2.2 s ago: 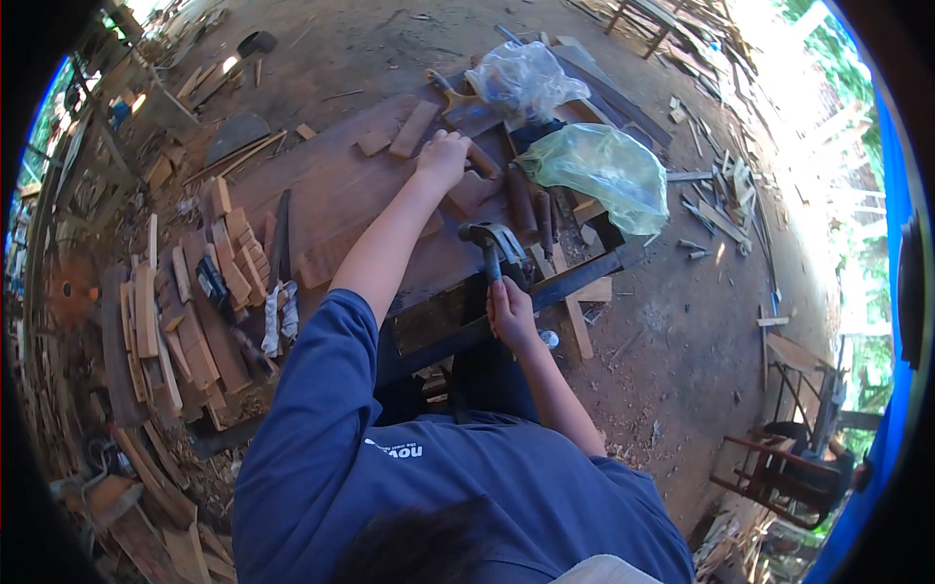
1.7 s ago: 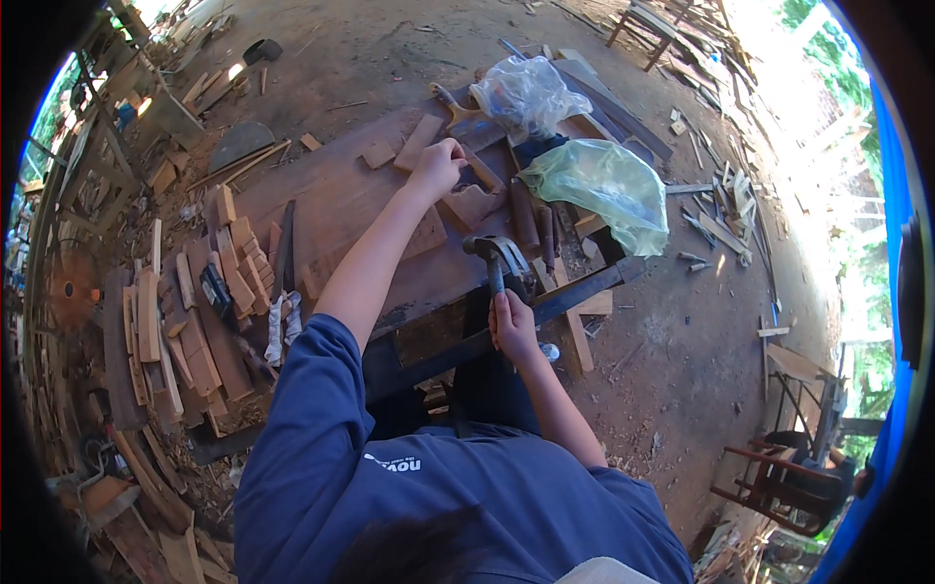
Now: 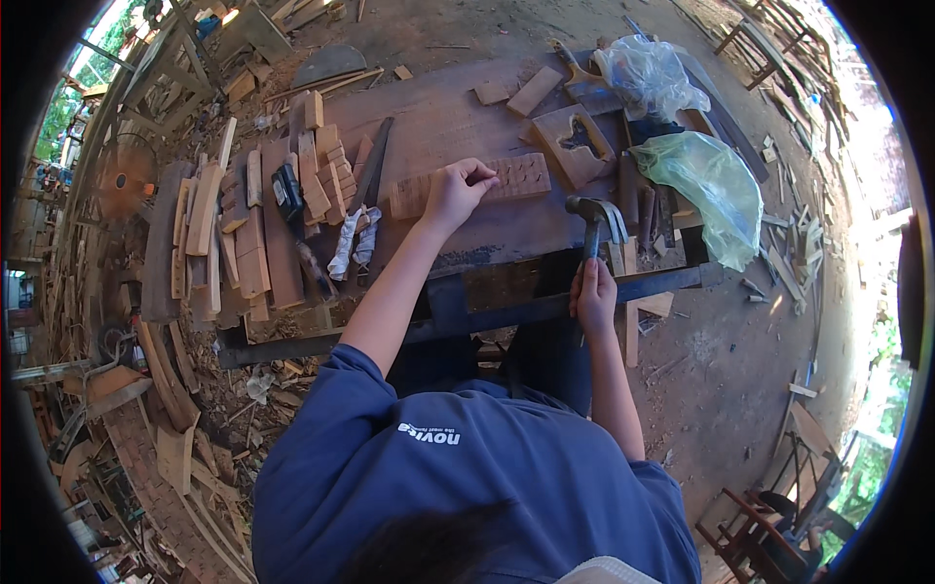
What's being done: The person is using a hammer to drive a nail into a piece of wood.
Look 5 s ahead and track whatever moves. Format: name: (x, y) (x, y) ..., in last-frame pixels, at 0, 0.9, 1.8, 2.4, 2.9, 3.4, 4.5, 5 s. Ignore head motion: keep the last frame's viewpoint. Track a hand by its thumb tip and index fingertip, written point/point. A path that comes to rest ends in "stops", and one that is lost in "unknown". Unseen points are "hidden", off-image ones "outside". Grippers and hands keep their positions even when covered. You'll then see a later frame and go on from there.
claw hammer: (592, 242) (536, 175) (526, 194) (561, 229) (608, 241) (599, 239) stops
left hand: (495, 181)/(490, 177) (501, 180)/(479, 164) (464, 156)/(451, 143) (458, 155)/(447, 142) (569, 141)/(565, 135) (560, 141)/(557, 135) (477, 168)/(471, 156) (480, 169)/(476, 158)
right hand: (592, 258)/(579, 275) (540, 200)/(537, 227) (535, 216)/(541, 240) (561, 249)/(553, 272) (605, 260)/(587, 272) (595, 260)/(579, 275) stops

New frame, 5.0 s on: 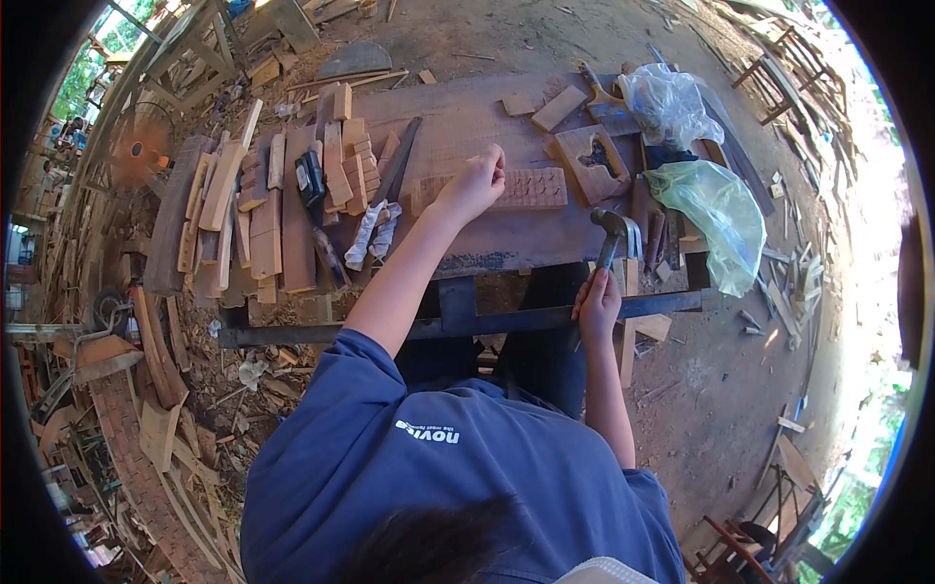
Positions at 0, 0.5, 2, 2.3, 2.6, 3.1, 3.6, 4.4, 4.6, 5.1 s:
claw hammer: (608, 253) (582, 234) (540, 202) (549, 206) (525, 206) (614, 264) (604, 266) (609, 262) stops
small metal nail: hidden hidden hidden hidden hidden hidden hidden (585, 129) (508, 156) (507, 189)
left hand: (501, 178)/(498, 166) (506, 182)/(497, 168) (480, 168)/(479, 139) (475, 173)/(477, 143) (473, 168)/(473, 144) (569, 160)/(561, 154) (591, 155)/(596, 158) (582, 129)/(578, 131) (507, 155)/(508, 154) (502, 192)/(500, 186)
right hand: (604, 268)/(589, 283) (583, 254)/(570, 274) (534, 222)/(539, 241) (543, 228)/(539, 250) (526, 229)/(527, 250) (603, 281)/(592, 293) (595, 281)/(584, 294) (598, 279)/(587, 290) stops

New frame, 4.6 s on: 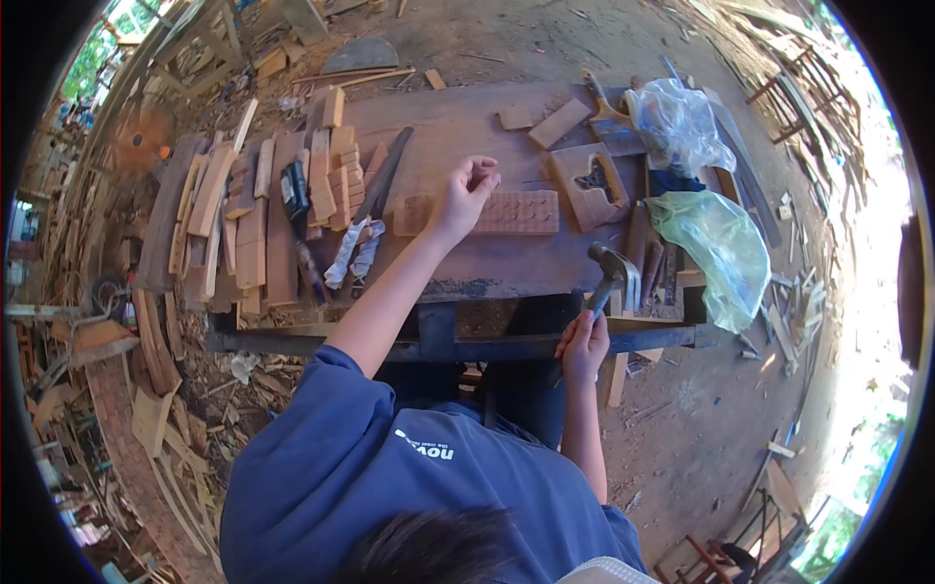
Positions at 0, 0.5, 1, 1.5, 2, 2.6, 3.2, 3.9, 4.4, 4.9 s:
claw hammer: (600, 295) (602, 288) (597, 291) (529, 243) (507, 244) (515, 235) (509, 244) (572, 256) (521, 249) (518, 242)
small metal nail: (498, 175) (495, 210) (494, 222) (497, 213) (496, 217) (499, 214) (500, 216) (502, 217) (493, 207) hidden
left hand: (498, 173)/(499, 173) (490, 214)/(488, 208) (491, 224)/(487, 218) (497, 220)/(487, 200) (501, 220)/(490, 196) (499, 221)/(488, 191) (476, 179)/(465, 164) (499, 214)/(501, 206) (489, 208)/(486, 205) (462, 184)/(473, 171)
right hand: (589, 309)/(577, 321) (591, 305)/(579, 319) (588, 305)/(577, 319) (529, 267)/(524, 292) (510, 259)/(510, 287) (513, 259)/(512, 286) (510, 264)/(515, 285) (567, 276)/(556, 300) (521, 274)/(521, 297) (517, 264)/(524, 291)

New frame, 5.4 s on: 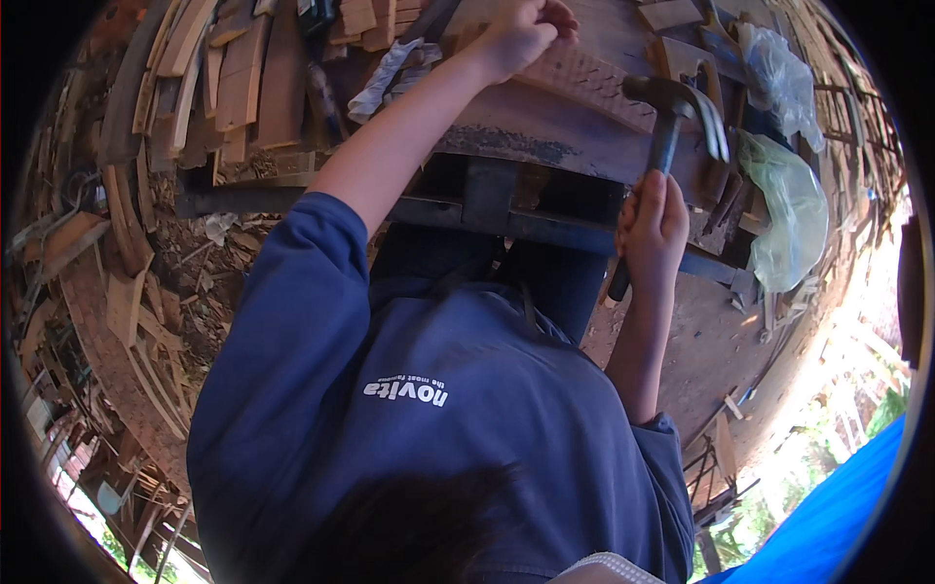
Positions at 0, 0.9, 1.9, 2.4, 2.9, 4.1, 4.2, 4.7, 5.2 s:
claw hammer: (663, 145) (705, 205) (702, 201) (698, 196) (683, 159) (633, 94) (631, 97) (611, 92) (677, 187)
small metal nail: hidden hidden hidden (589, 46) (584, 59) (583, 68) (588, 67) hidden hidden
left hand: (549, 30)/(567, 23) (700, 90)/(698, 85) (700, 79)/(709, 81) (597, 55)/(601, 48) (582, 61)/(581, 52) (579, 65)/(569, 34) (579, 63)/(570, 33) (551, 33)/(540, 10) (368, 293)/(360, 279)
right hand: (650, 172)/(634, 197) (697, 219)/(673, 220) (694, 213)/(673, 217) (691, 211)/(670, 216) (674, 182)/(651, 198) (617, 120)/(610, 151) (617, 119)/(612, 149) (606, 122)/(606, 146) (675, 214)/(689, 211)

